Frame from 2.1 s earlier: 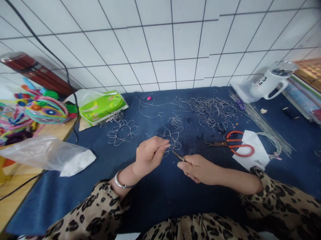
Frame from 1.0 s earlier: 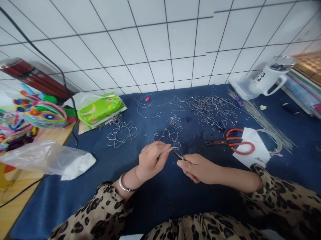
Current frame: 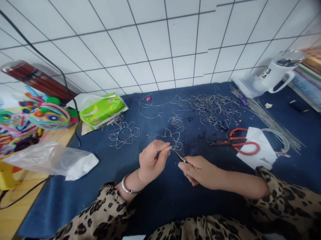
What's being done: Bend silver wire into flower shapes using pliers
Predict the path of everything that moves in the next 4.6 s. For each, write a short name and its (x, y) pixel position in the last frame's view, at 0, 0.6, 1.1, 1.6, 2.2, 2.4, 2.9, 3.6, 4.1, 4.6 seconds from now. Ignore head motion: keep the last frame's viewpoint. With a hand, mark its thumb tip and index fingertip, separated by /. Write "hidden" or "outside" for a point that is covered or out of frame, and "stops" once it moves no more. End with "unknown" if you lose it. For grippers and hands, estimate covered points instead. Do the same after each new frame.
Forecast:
left hand: (168, 149)/(170, 146) (169, 150)/(172, 147) (171, 151)/(176, 148) (167, 151)/(172, 150) (167, 150)/(171, 149) (169, 148)/(171, 147) (171, 149)/(174, 149) (171, 150)/(174, 153) (170, 151)/(173, 149) (168, 151)/(171, 148)
right hand: (179, 164)/(188, 175) (179, 162)/(188, 173) (181, 161)/(192, 168) (181, 163)/(192, 169) (184, 166)/(193, 170) (183, 161)/(193, 167) (183, 159)/(193, 166) (182, 157)/(190, 168) (181, 160)/(189, 167) (177, 159)/(184, 163)

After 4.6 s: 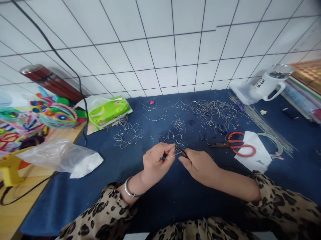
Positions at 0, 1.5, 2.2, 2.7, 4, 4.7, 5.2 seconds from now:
left hand: (173, 150)/(175, 147) (169, 150)/(170, 152) (170, 151)/(173, 152) (171, 151)/(173, 154) stops
right hand: (181, 158)/(187, 162) (179, 162)/(187, 170) (180, 162)/(188, 169) (180, 162)/(189, 170) (183, 163)/(188, 163) stops

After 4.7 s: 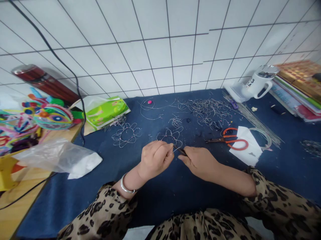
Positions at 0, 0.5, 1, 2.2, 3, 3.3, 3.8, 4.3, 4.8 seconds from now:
yellow-handled pliers: (183, 152) (183, 151) (183, 151) (183, 152) (191, 156) (193, 157) (194, 169) (184, 159) (181, 153)
short bent silver wire: (176, 149) (175, 148) (175, 148) (175, 148) (178, 154) (180, 156) (182, 159) (163, 150) (160, 150)
left hand: (170, 149)/(171, 150) (170, 149)/(171, 149) (170, 149)/(172, 148) (169, 149)/(171, 149) (174, 155)/(174, 156) (175, 156)/(176, 157) (175, 155)/(177, 156) (164, 143)/(163, 147) (161, 145)/(160, 150)
right hand: (180, 157)/(186, 158) (180, 156)/(187, 157) (180, 156)/(187, 159) (180, 156)/(186, 159) (189, 162)/(197, 163) (192, 164)/(199, 164) (197, 175)/(201, 171) (180, 164)/(188, 166) (175, 157)/(178, 162)

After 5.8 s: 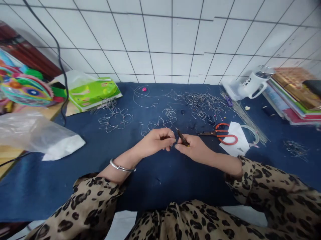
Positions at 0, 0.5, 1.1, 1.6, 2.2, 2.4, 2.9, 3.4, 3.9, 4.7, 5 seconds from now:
short bent silver wire: (175, 141) (171, 138) (169, 140) (169, 138) (157, 155) (156, 158) (169, 148) (171, 151) (170, 152) (162, 140) (159, 138)
left hand: (175, 141)/(174, 143) (170, 138)/(168, 140) (168, 140)/(167, 144) (165, 136)/(165, 142) (156, 149)/(160, 149) (158, 155)/(161, 154) (162, 144)/(166, 145) (164, 149)/(169, 149) (169, 147)/(173, 147) (160, 137)/(164, 136) (157, 135)/(160, 136)
right hand: (177, 146)/(180, 148) (175, 144)/(179, 148) (172, 148)/(176, 151) (171, 148)/(174, 149) (175, 142)/(174, 143) (173, 146)/(173, 145) (174, 144)/(172, 146) (174, 149)/(175, 155) (173, 150)/(175, 153) (177, 148)/(174, 152) (180, 138)/(171, 145)

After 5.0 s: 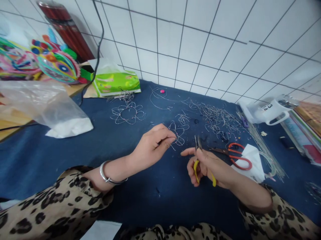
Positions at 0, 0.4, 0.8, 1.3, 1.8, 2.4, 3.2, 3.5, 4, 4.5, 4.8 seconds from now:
yellow-handled pliers: (199, 150) (196, 150) (195, 151) (194, 152) (194, 156) (191, 159) stops
short bent silver wire: (175, 143) (175, 145) (177, 146) (179, 147) (182, 145) (182, 146) (182, 145) (182, 146) (183, 148) stops
left hand: (173, 139)/(176, 141) (171, 142)/(175, 142) (173, 143)/(175, 145) (176, 145)/(177, 147) (173, 144)/(177, 143) (175, 146)/(179, 144) (175, 146)/(179, 144) (175, 147)/(178, 145) (177, 149)/(182, 149) (177, 149)/(180, 149) (179, 150)/(184, 149)
right hand: (196, 149)/(183, 154) (193, 154)/(199, 151) (192, 156)/(200, 152) (191, 156)/(199, 154) (194, 155)/(193, 176) (190, 161)/(192, 182) (191, 163)/(191, 183) (191, 160)/(192, 182) (191, 162)/(192, 183) stops

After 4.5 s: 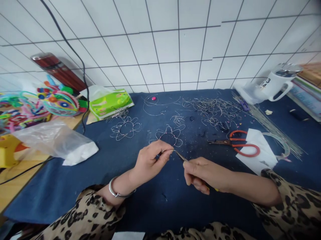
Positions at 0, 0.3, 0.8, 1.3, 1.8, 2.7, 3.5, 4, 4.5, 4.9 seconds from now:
yellow-handled pliers: (185, 160) (186, 161) (184, 163) (185, 163) (185, 164) (185, 166) (183, 166) (183, 168) stops
short bent silver wire: (174, 150) (175, 151) (175, 152) (176, 151) (178, 152) (179, 154) (176, 154) (174, 156) (174, 156) (172, 157)
left hand: (170, 152)/(173, 152) (171, 153)/(176, 151) (171, 155)/(174, 155) (170, 153)/(174, 152) (173, 156)/(171, 158) (174, 159)/(175, 157) (170, 156)/(175, 154) (168, 156)/(171, 156) stops
right hand: (183, 162)/(190, 183) (184, 163)/(190, 183) (180, 165)/(188, 184) (181, 165)/(188, 183) (182, 165)/(186, 186) (183, 165)/(184, 187) (180, 167)/(187, 188) (179, 170)/(188, 189) (178, 170)/(188, 186) (177, 171)/(189, 189)

